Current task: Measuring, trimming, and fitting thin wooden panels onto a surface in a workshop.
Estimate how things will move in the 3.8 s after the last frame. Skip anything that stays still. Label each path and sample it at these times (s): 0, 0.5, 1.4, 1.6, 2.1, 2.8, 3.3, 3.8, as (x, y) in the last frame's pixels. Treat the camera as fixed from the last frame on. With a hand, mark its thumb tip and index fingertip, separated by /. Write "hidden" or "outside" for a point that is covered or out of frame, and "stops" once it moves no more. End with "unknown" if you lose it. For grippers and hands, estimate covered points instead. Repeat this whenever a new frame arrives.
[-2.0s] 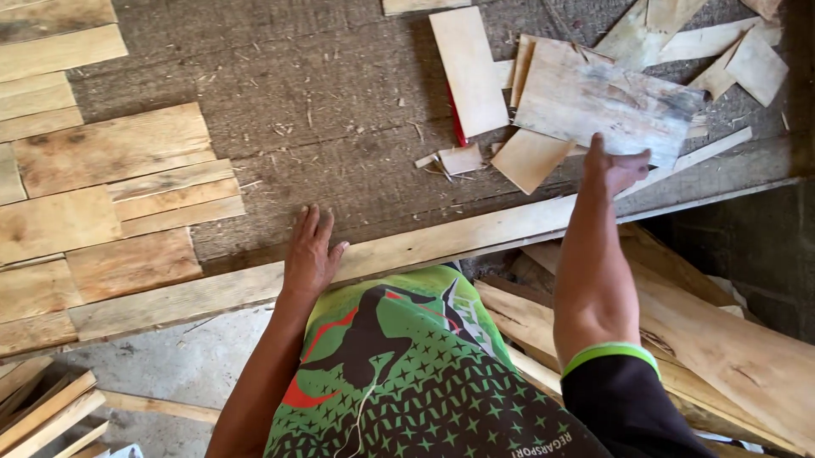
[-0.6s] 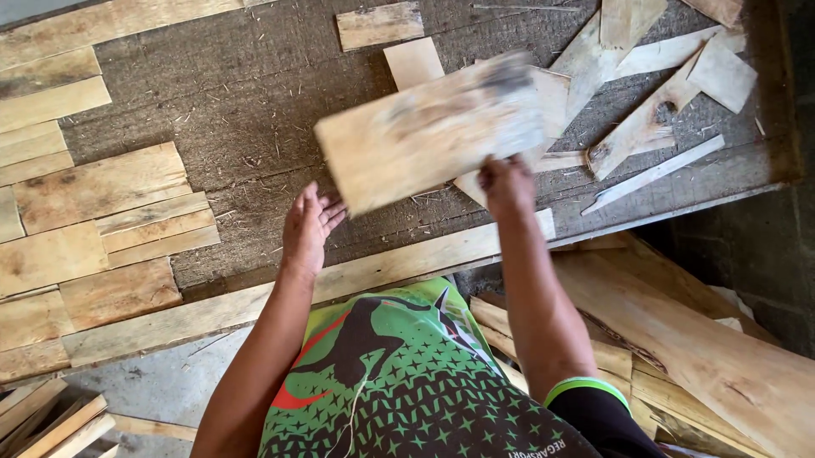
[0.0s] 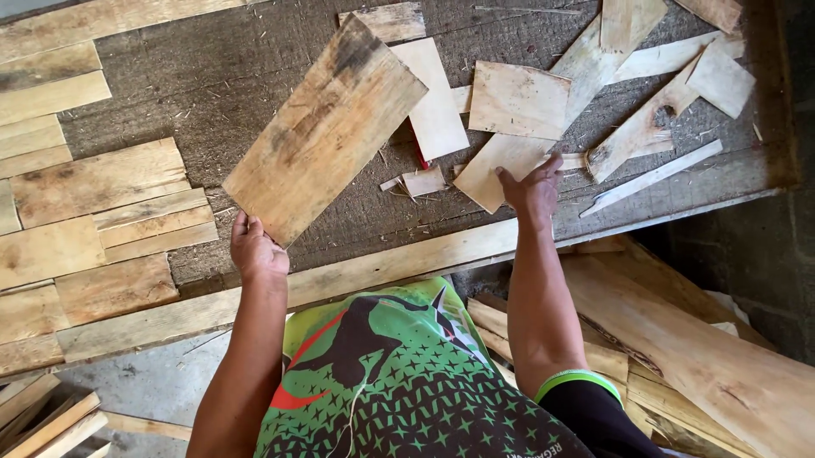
wide stained wood panel: (326, 130) (388, 149) (448, 197) stops
long wood veneer strip: (573, 89) (611, 86) (454, 84) (407, 69) (332, 84) (309, 87) (375, 104) (383, 109)
small pale rectangular wood panel: (433, 102) (433, 102) (433, 102) (433, 102) (433, 102) (433, 102) (420, 144) (428, 143)
red utility knife: (420, 155) (420, 155) (420, 155) (420, 155) (420, 155) (387, 142) (456, 107) (476, 105)
left hand: (254, 215)/(246, 203) (310, 189)/(307, 178) (327, 167)/(332, 162) (272, 157)/(279, 155) (207, 158)/(210, 146) (199, 188)/(200, 177) (249, 211)/(252, 202) (255, 211)/(251, 199)
right hand: (497, 173)/(559, 155) (572, 166)/(574, 169) (382, 164)/(384, 158) (370, 167)/(374, 159) (410, 187)/(402, 169) (406, 161)/(419, 140) (466, 135)/(459, 109) (447, 131)/(493, 100)

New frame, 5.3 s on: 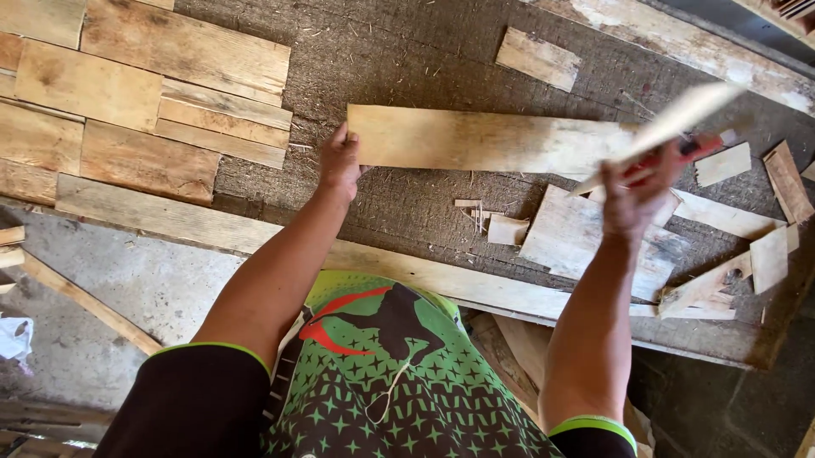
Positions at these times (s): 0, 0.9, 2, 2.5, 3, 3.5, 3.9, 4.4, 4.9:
long wood veneer strip: (509, 142) (510, 141) (509, 144) (535, 147) (532, 148) stops
small pale rectangular wood panel: (662, 131) (251, 85) (314, 72) (366, 49) (404, 75) (391, 91) (357, 92) (311, 109) (337, 115)
red utility knife: (681, 151) (425, 92) (420, 97) (517, 112) (508, 127) stops
left hand: (354, 133)/(351, 118) (369, 148)/(362, 138) (374, 145)/(368, 142) (374, 149)/(363, 144) (368, 147)/(363, 141) (368, 147)/(364, 142) (369, 151)/(343, 131) (365, 150)/(345, 121) (363, 145)/(363, 136)
right hand: (615, 156)/(678, 136) (438, 169)/(426, 106) (431, 167)/(422, 107) (486, 140)/(493, 125) (482, 152)/(485, 145) stops

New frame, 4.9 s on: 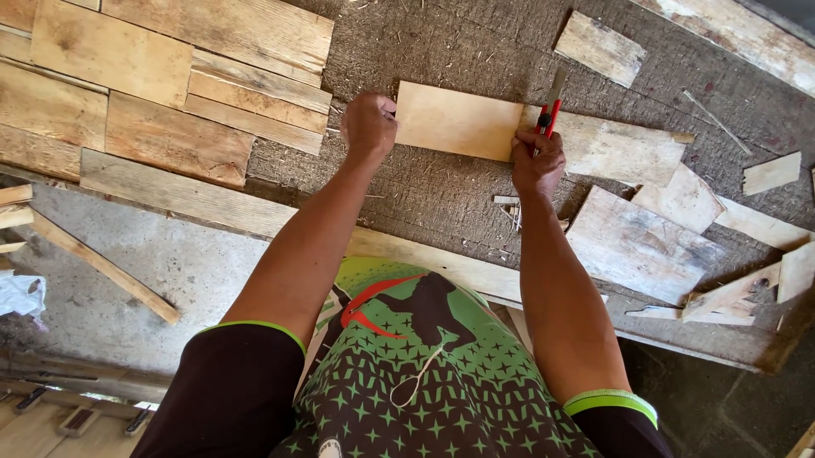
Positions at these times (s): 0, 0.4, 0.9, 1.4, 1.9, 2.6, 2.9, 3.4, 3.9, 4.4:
small pale rectangular wood panel: (458, 122) (460, 122) (458, 116) (465, 100) stops
left hand: (390, 119)/(391, 109) (384, 121)/(381, 103) (395, 123)/(391, 110) (403, 87)/(399, 78) (404, 87)/(401, 78) (405, 79)/(403, 61) (401, 80)/(394, 59) (398, 79)/(391, 58) (402, 77)/(397, 57) (468, 114)/(482, 90)

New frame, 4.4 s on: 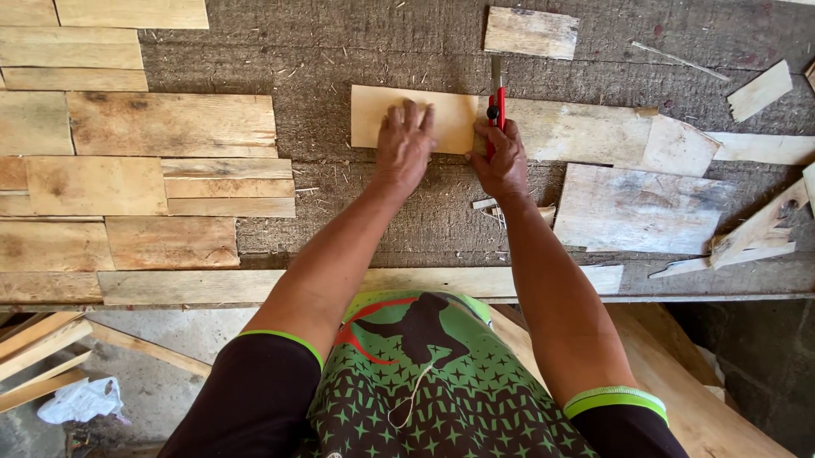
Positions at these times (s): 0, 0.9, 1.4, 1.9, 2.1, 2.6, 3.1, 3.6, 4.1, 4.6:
long wood veneer strip: (527, 129) (508, 125) stops
small pale rectangular wood panel: (415, 118) (411, 113) (409, 115) (406, 116) (393, 113) (423, 129) (442, 113) stops
red utility knife: (497, 108) (480, 127) stops
left hand: (418, 130)/(425, 103) (417, 130)/(434, 99) (425, 142)/(433, 98) (409, 144)/(424, 108) (400, 143)/(417, 106) (411, 207)/(436, 136) (440, 186)/(460, 145) (434, 184)/(459, 143) (432, 185)/(461, 144) (445, 172)/(460, 145)
right hand: (467, 155)/(478, 127) (480, 181)/(493, 124) (481, 175)/(485, 124) (482, 156)/(483, 123) (483, 158)/(481, 127) (482, 161)/(479, 131) (480, 163)/(482, 129) (479, 169)/(482, 125) (482, 157)/(480, 128) (485, 161)/(484, 128)

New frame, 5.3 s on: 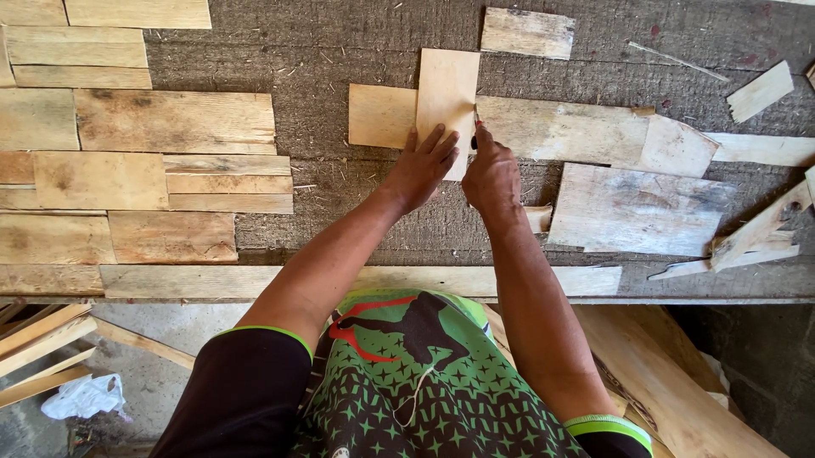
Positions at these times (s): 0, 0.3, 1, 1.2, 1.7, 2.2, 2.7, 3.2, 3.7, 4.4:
red utility knife: (478, 123) (477, 123) (473, 123) (474, 122) (478, 126) (471, 126) (504, 133) (578, 99) (577, 85) (581, 85)
right hand: (485, 159)/(485, 129) (485, 150)/(482, 129) (479, 156)/(476, 133) (478, 155)/(478, 129) (494, 146)/(480, 131) (484, 149)/(482, 129) (500, 164)/(488, 140) (552, 173)/(572, 105) (558, 170)/(574, 116) (560, 164)/(571, 99)

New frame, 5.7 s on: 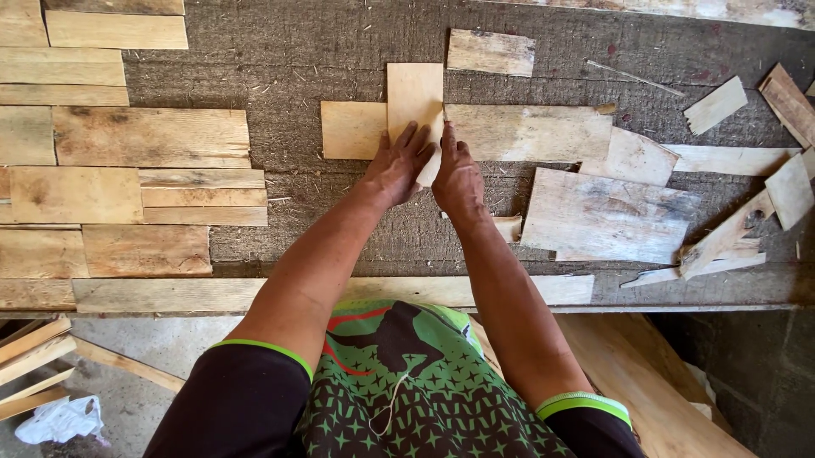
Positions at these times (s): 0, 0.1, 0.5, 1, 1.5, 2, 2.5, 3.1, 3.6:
red utility knife: (446, 122) (447, 123) (444, 136) (443, 170) (453, 171) (447, 130) (448, 161) (454, 181) (449, 129)
right hand: (451, 173)/(454, 123) (452, 173)/(455, 121) (456, 181)/(452, 137) (457, 209)/(451, 168) (465, 194)/(459, 168) (455, 161)/(456, 131) (459, 178)/(454, 160) (468, 197)/(458, 180) (455, 148)/(456, 126)

